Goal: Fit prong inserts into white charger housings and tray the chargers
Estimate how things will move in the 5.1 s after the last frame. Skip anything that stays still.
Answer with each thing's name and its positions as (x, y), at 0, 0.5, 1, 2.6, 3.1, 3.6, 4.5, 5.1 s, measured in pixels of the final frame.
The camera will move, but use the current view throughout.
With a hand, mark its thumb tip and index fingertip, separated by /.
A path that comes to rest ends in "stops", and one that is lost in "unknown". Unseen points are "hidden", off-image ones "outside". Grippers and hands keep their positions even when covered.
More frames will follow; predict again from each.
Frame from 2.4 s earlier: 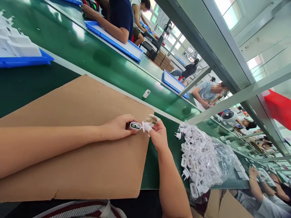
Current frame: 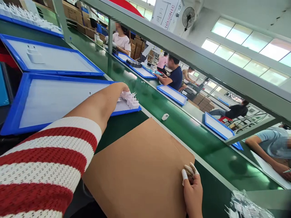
white charger housing: (165, 117) (165, 117) (165, 117) (165, 117) (171, 108) (177, 100) (185, 186) (179, 169)
white prong insert: hidden hidden hidden hidden hidden hidden (217, 193) (186, 170)
right hand: (183, 169)/(189, 164) (182, 170)/(188, 164) (182, 170)/(188, 164) (181, 171)/(184, 164) (182, 171)/(184, 165) (183, 170)/(185, 163) (210, 193)/(212, 182) (183, 165)/(186, 159)

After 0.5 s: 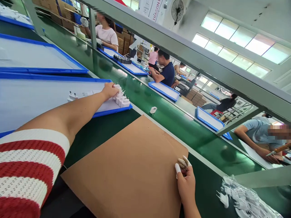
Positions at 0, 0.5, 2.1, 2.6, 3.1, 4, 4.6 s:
white charger housing: (153, 110) (153, 110) (153, 110) (160, 102) (166, 94) (179, 180) (173, 164)
white prong insert: hidden hidden hidden hidden hidden (209, 181) (180, 163)
right hand: (176, 164)/(182, 157) (176, 164)/(182, 157) (176, 165)/(178, 158) (176, 165)/(178, 159) (177, 164)/(179, 157) (203, 183)/(205, 172) (177, 159)/(179, 154)

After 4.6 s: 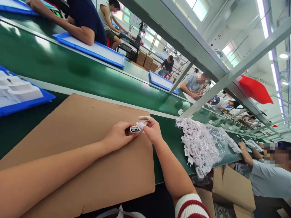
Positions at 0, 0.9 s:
right hand: (137, 124)/(139, 119) (142, 129)/(133, 126)

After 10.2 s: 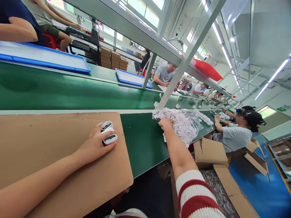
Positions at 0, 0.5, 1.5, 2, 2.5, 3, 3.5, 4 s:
white charger housing: (110, 139) (110, 140) (104, 142) (94, 148) (98, 151) (110, 154) (94, 150) (93, 151)
white charger housing: (107, 127) (109, 126) (111, 122) stops
white prong insert: hidden hidden (130, 123) (111, 134) (113, 132) (111, 135) (106, 143) (106, 147)
left hand: (113, 141)/(114, 137) (114, 143)/(116, 137) (111, 143)/(117, 137) (106, 150)/(104, 142) (96, 154)/(104, 145) (111, 158)/(109, 151) (106, 153)/(105, 149) (106, 152)/(105, 154)

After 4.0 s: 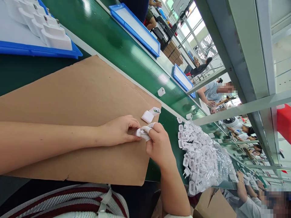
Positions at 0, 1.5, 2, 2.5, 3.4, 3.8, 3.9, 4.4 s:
white charger housing: (161, 91) (161, 91) (161, 91) (144, 69) (142, 131) stops
white prong insert: hidden (173, 128) (174, 123) (164, 123) (147, 129) (144, 131) stops
right hand: (150, 138)/(141, 137) (174, 131)/(174, 125) (175, 122)/(174, 120) (164, 126)/(164, 119) (151, 131)/(149, 126) (150, 136)/(142, 127) (149, 135)/(141, 129) (150, 133)/(143, 126)

